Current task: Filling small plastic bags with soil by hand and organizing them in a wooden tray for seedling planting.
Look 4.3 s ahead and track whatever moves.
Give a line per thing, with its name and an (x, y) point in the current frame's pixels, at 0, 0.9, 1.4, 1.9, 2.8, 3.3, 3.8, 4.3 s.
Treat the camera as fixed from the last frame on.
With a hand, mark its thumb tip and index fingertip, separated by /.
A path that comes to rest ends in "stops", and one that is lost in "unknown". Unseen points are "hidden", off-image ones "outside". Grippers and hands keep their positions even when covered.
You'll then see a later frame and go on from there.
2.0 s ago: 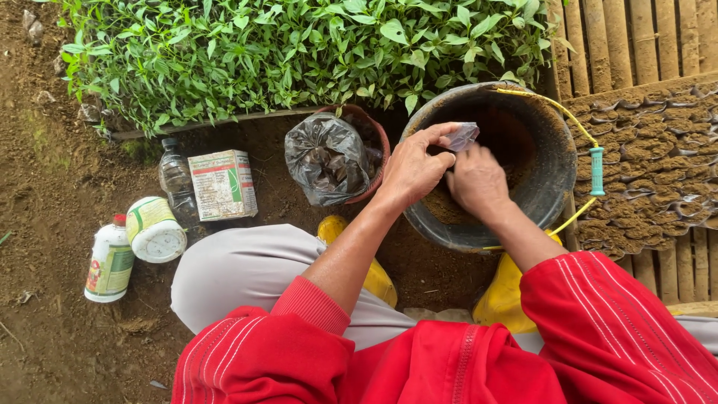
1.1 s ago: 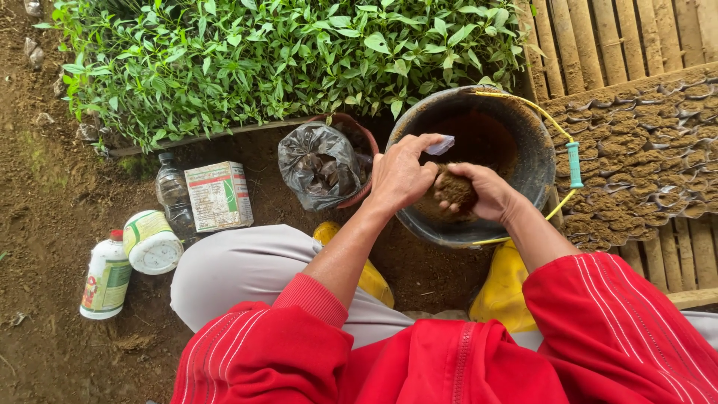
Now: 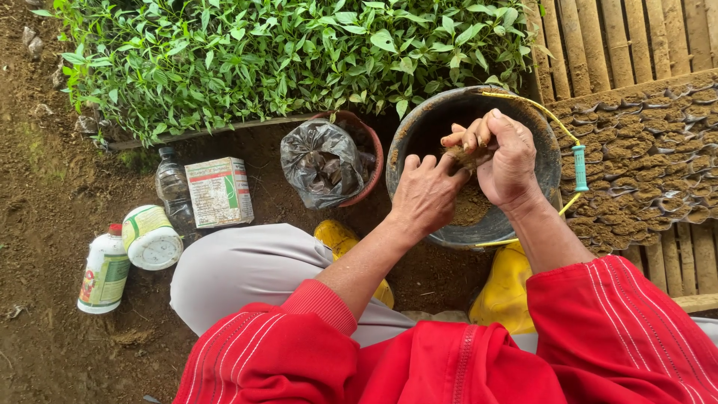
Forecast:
small clear plastic seedling bag: (460, 164) (452, 159) (457, 148) (461, 146) (457, 154) (454, 151) (451, 152) (460, 159)
left hand: (446, 186)/(461, 172) (445, 181)/(459, 158) (445, 175)/(447, 143) (469, 170)/(460, 129) (471, 171)/(470, 139) (467, 169)/(469, 139) (463, 170)/(467, 142) (473, 178)/(472, 151)
right hand: (495, 110)/(487, 145) (448, 176)/(445, 161) (455, 167)/(454, 155) (448, 164)/(452, 147) (495, 160)/(457, 140) (425, 206)/(426, 194) (431, 212)/(437, 209) (516, 111)/(506, 131)

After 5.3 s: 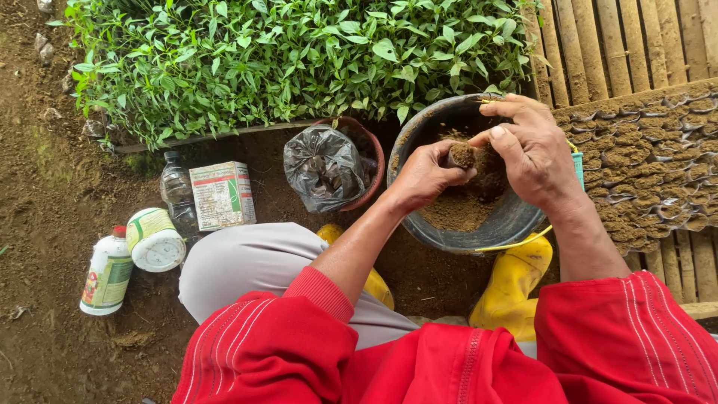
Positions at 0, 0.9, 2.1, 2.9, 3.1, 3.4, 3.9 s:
small clear plastic seedling bag: (460, 157) (465, 164) (658, 239) (651, 236) (662, 232) hidden hidden
left hand: (477, 178)/(475, 162) (460, 187)/(463, 131) (478, 179)/(478, 139) (477, 179)/(476, 143) (478, 178)/(477, 144) (477, 159)/(468, 134) (451, 158)/(442, 132)
right hand: (495, 128)/(474, 140) (476, 178)/(485, 153) (669, 244)/(677, 252) (671, 236)/(664, 237) (712, 234)/(703, 243) outside (490, 175)/(489, 169)

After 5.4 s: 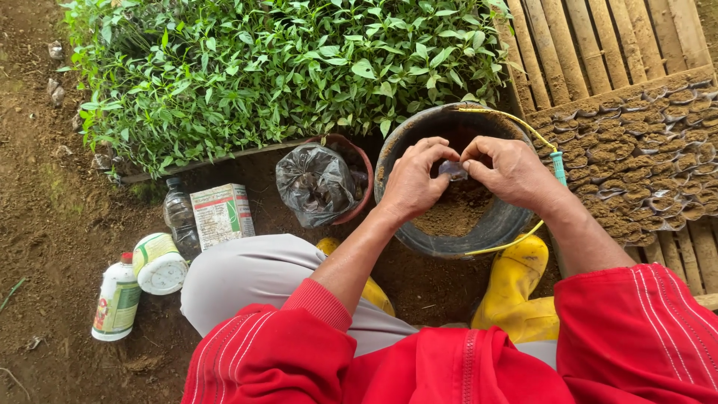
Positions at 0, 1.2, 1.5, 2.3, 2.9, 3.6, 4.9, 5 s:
small clear plastic seedling bag: (452, 169) (453, 155) (455, 158) (452, 159) (455, 159) (450, 157) (434, 159) (433, 161)
left hand: (447, 178)/(455, 162) (437, 169)/(442, 154) (442, 164)/(442, 162) (441, 174)/(448, 153) (446, 178)/(452, 151) (443, 181)/(448, 153) (420, 189)/(436, 161) (418, 189)/(434, 162)
right hand: (470, 168)/(467, 165) (466, 162)/(464, 161) (465, 161)/(461, 161) (467, 163)/(464, 164) (471, 160)/(466, 158) (466, 165)/(464, 162) (438, 230)/(443, 220) (439, 215)/(439, 216)

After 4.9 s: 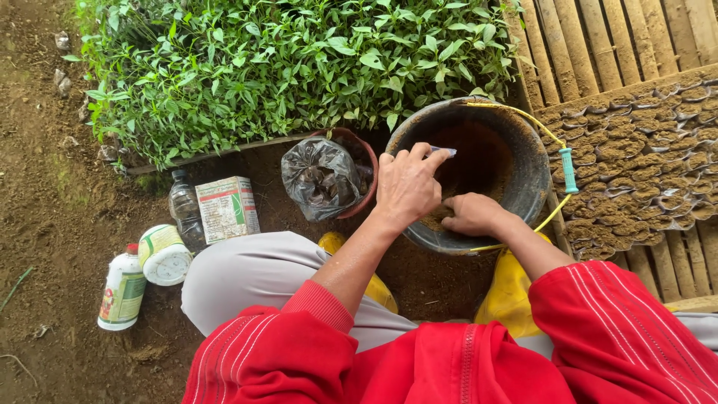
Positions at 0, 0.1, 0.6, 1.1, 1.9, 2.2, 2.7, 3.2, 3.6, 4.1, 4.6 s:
small clear plastic seedling bag: (443, 151) (442, 153) (451, 168) (456, 169) (452, 169) (455, 167) stops
left hand: (428, 182)/(445, 153) (426, 182)/(443, 154) (433, 188)/(450, 171) (440, 197)/(452, 185) (438, 191)/(454, 170) (443, 189)/(457, 168) (459, 181)/(449, 162) (465, 182)/(461, 159) stops
right hand: (444, 223)/(449, 213) (446, 208)/(445, 210) (506, 110)/(488, 128) (491, 112)/(479, 141) (472, 173)/(458, 140) (451, 180)/(444, 164) (444, 168)/(450, 160) (462, 175)/(445, 153) (492, 159)/(453, 147) (433, 211)/(456, 204) (455, 176)/(457, 186)

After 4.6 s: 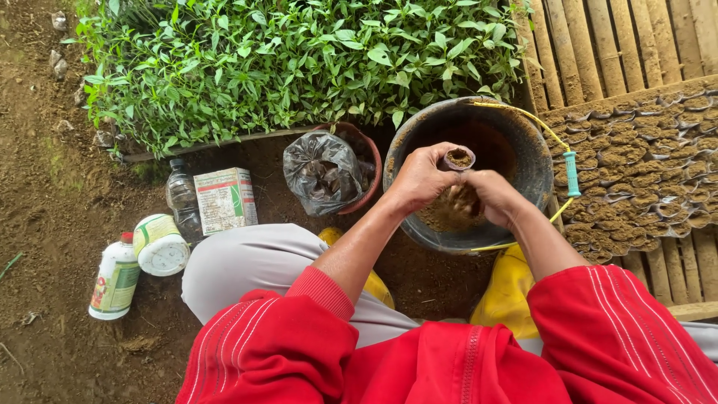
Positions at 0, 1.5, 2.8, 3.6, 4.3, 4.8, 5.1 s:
small clear plastic seedling bag: (457, 160) (459, 159) (587, 115) (659, 246) (650, 246) stops
left hand: (472, 179)/(470, 156) (474, 181)/(473, 157) (455, 182)/(458, 137) (490, 182)/(495, 144) (489, 180)/(491, 147) stops
right hand: (457, 175)/(459, 185) (484, 128)/(471, 135) (580, 132)/(589, 124) (659, 253)/(662, 255) (670, 254)/(663, 252) (660, 246)/(657, 248) (665, 241)/(659, 245)

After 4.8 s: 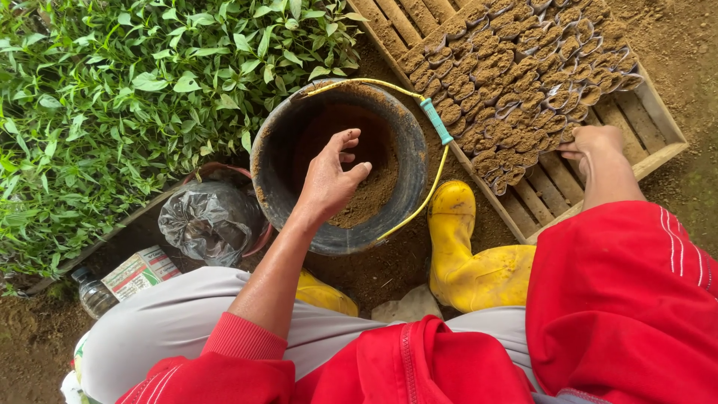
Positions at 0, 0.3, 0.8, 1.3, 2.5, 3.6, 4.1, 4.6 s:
left hand: (365, 170)/(356, 135) (365, 171)/(356, 138) (363, 170)/(354, 137) (363, 171)/(353, 139) (305, 170)/(291, 146) (327, 163)/(330, 159) (324, 157)/(318, 148) (323, 155)/(325, 149)
right hand: (577, 137)/(577, 139) (578, 130)/(577, 136) (577, 134)/(581, 139) (570, 133)/(576, 140) (349, 183)/(337, 168) (359, 149)/(333, 131) (333, 148)/(333, 148) (339, 146)/(331, 139)

